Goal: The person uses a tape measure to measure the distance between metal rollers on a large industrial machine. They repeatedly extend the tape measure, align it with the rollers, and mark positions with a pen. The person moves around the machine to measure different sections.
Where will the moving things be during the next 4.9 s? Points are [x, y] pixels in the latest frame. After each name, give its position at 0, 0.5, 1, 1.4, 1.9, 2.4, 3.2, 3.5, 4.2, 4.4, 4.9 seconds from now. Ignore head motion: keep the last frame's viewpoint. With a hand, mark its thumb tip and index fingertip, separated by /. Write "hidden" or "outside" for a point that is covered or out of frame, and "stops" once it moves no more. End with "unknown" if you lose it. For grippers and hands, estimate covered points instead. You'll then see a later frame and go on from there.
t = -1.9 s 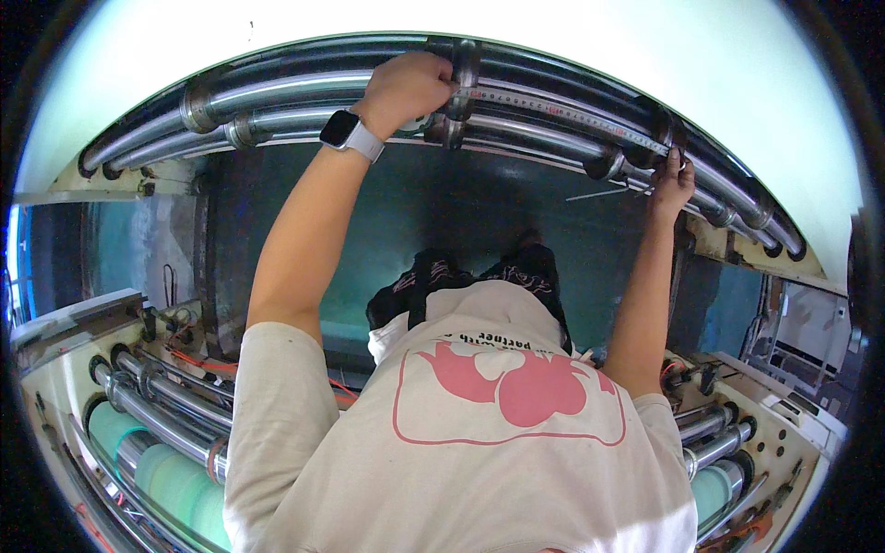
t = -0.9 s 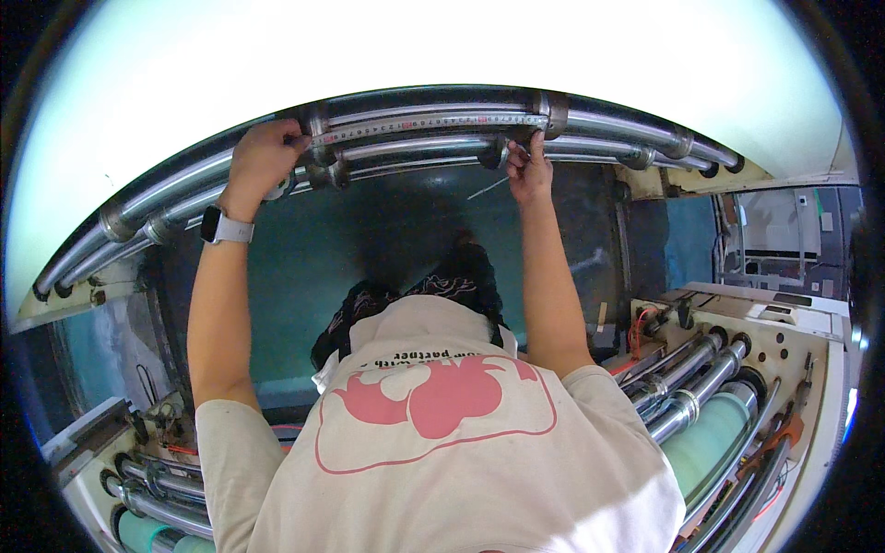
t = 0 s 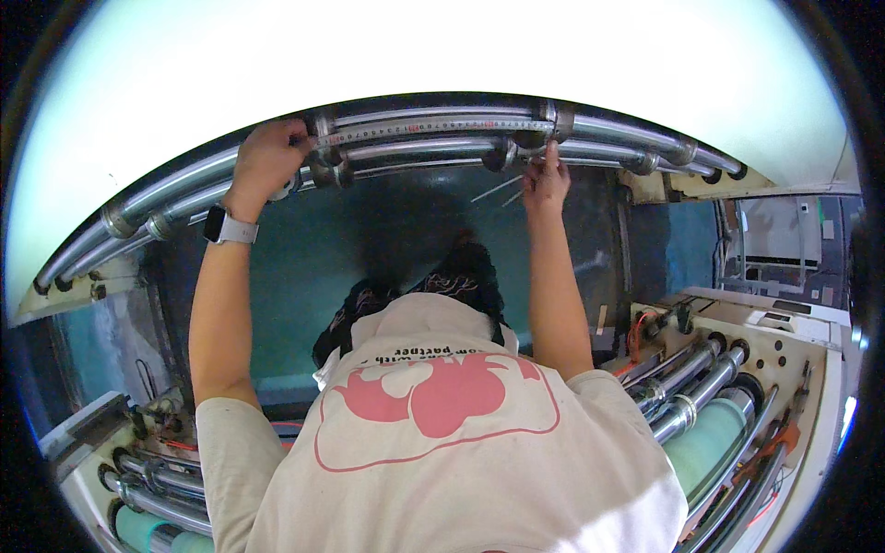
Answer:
small metal hex key: [513, 198] [520, 186] [527, 173] [533, 162] [533, 163] [535, 166] [523, 188] [519, 196] [507, 189] stops
right hand: [555, 142]/[544, 150] [559, 126]/[562, 129] [562, 124]/[564, 132] [562, 124]/[563, 133] [563, 124]/[565, 130] [565, 123]/[566, 129] [561, 125]/[565, 129] [554, 141]/[550, 150] [551, 139]/[530, 142] stops

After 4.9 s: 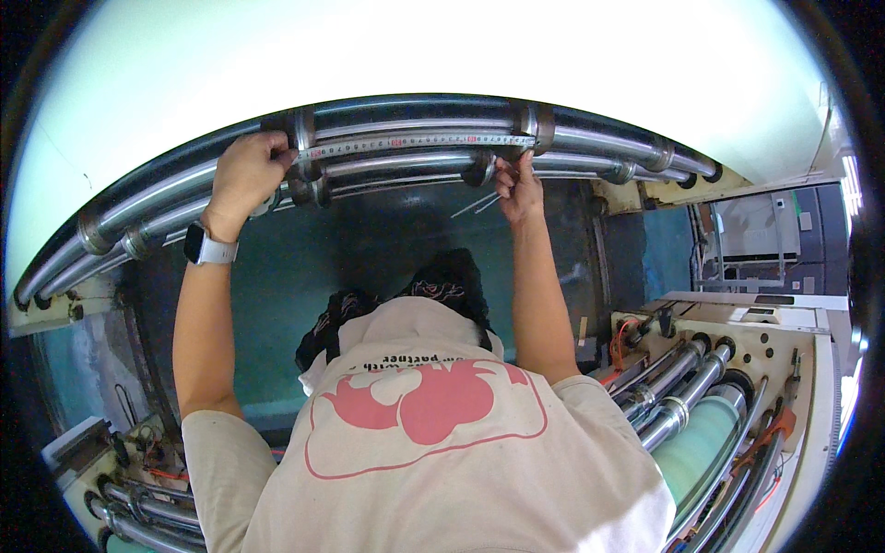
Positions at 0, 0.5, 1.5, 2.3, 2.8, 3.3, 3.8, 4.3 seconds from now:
green tape measure: [264, 205] [267, 205] [278, 199] [268, 246] [295, 374] [308, 391] [273, 390] [275, 399]
long silver hex key: [474, 205] [474, 205] [474, 205] [474, 205] [474, 205] [474, 205] [467, 186] [468, 170]
small metal hex key: [487, 205] [496, 198] [516, 185] hidden hidden hidden hidden hidden
left hand: [291, 154]/[282, 153] [292, 153]/[286, 150] [293, 152]/[290, 152] [293, 213]/[287, 211] [298, 349]/[295, 349] [305, 368]/[306, 371] [274, 364]/[276, 366] [274, 375]/[267, 375]
right hand: [530, 151]/[512, 156] [539, 142]/[540, 146] [544, 140]/[547, 144] [561, 163]/[558, 164] [544, 164]/[541, 153] [544, 145]/[541, 137] [515, 159]/[492, 164] [507, 141]/[496, 141]

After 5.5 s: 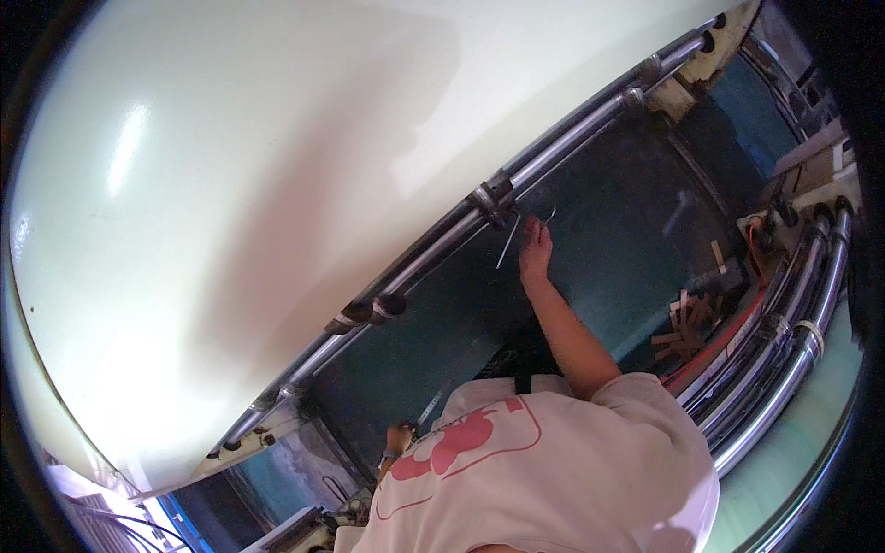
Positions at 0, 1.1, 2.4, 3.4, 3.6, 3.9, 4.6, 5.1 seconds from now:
green tape measure: [412, 434] [414, 372] [456, 361] [451, 356] [450, 352] [444, 354] [623, 239] [740, 139]
long silver hex key: [507, 242] [516, 244] hidden [610, 459] [610, 466] hidden hidden hidden
small metal hex key: [548, 217] [500, 239] hidden hidden hidden hidden [614, 334] hidden
left hand: [413, 423]/[411, 423] [426, 353]/[424, 356] [474, 356]/[467, 357] [469, 351]/[465, 352] [468, 347]/[462, 348] [461, 352]/[455, 353] [549, 257]/[536, 266] [755, 139]/[753, 143]
right hand: [533, 222]/[522, 224] [508, 247]/[494, 248] [567, 458]/[565, 461] [596, 461]/[602, 463] [605, 470]/[609, 476] [582, 461]/[582, 469] [614, 326]/[601, 334] [699, 265]/[690, 266]

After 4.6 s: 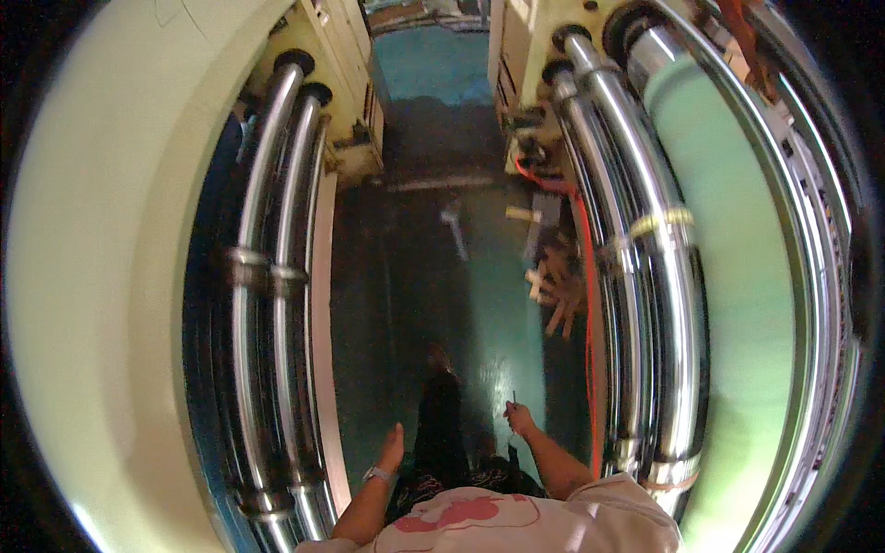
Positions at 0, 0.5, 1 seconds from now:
green tape measure: [425, 380] [440, 164] outside
left hand: [400, 422]/[402, 428] [457, 138]/[458, 144] outside
right hand: [506, 399]/[503, 413] [526, 273]/[520, 284] [470, 121]/[471, 131]

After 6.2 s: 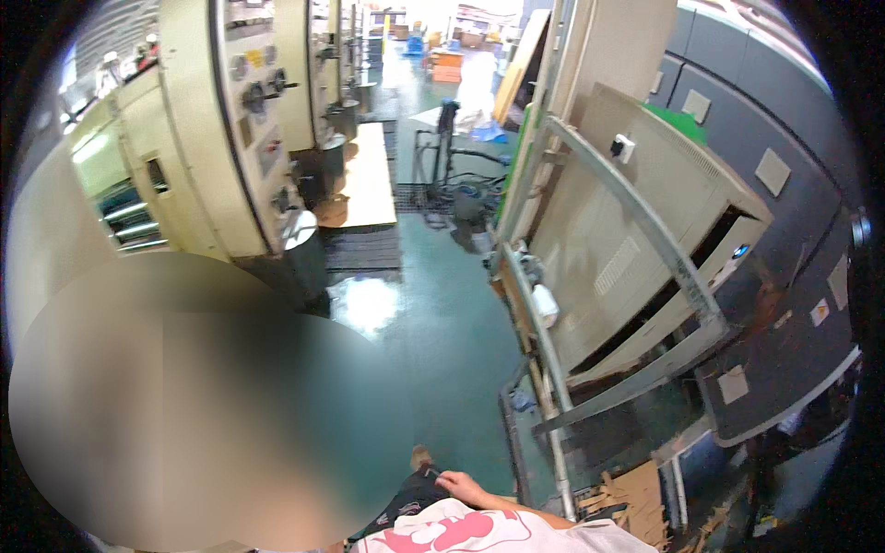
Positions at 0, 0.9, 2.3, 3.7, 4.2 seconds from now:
green tape measure: hidden [312, 278] [118, 287] [56, 287] [47, 292]
small metal hex key: [436, 473] hidden hidden [37, 235] [45, 301]
right hand: [438, 480]/[439, 480] [403, 108]/[402, 103] [100, 159]/[97, 150] [39, 219]/[36, 219] [45, 300]/[46, 301]

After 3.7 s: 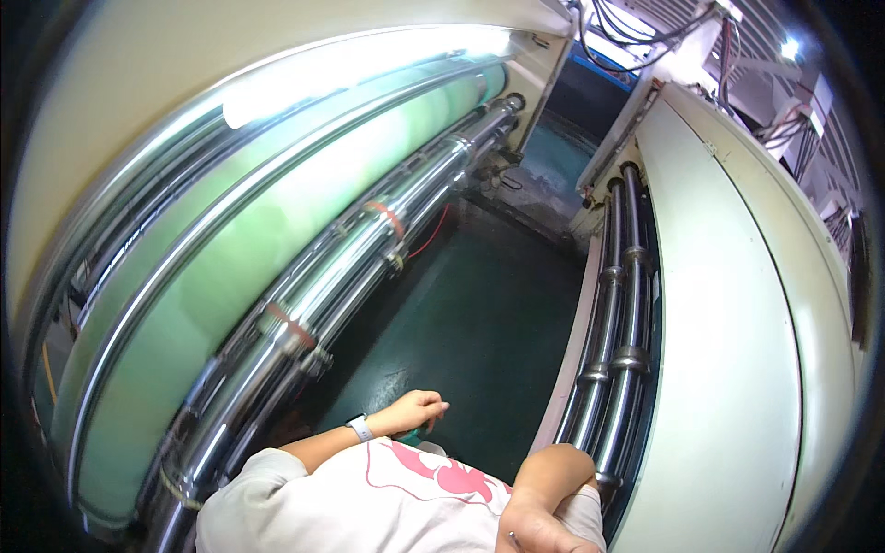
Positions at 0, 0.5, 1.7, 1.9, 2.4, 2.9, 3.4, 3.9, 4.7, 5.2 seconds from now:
green tape measure: [409, 437] [456, 325] [448, 250] [446, 258] [442, 270] [462, 251] [458, 263] [456, 258] [486, 235] [412, 290]
small metal hex key: [513, 538] [499, 244] [450, 212] [447, 209] [446, 216] [444, 214] [443, 211] [461, 207] [466, 189] [468, 179]
left hand: [448, 407]/[440, 418] [467, 295]/[465, 306] [443, 228]/[442, 238] [443, 237]/[441, 247] [439, 250]/[437, 258] [463, 231]/[459, 238] [455, 243]/[452, 250] [452, 240]/[451, 248] [493, 215]/[466, 214] [406, 272]/[407, 278]
right hand: outside [499, 247]/[500, 249] [460, 201]/[458, 202] [461, 200]/[456, 200] [457, 201]/[453, 204] [454, 199]/[452, 205] [444, 203]/[448, 208] [461, 208]/[463, 213] [484, 222]/[477, 223] [465, 182]/[467, 186]

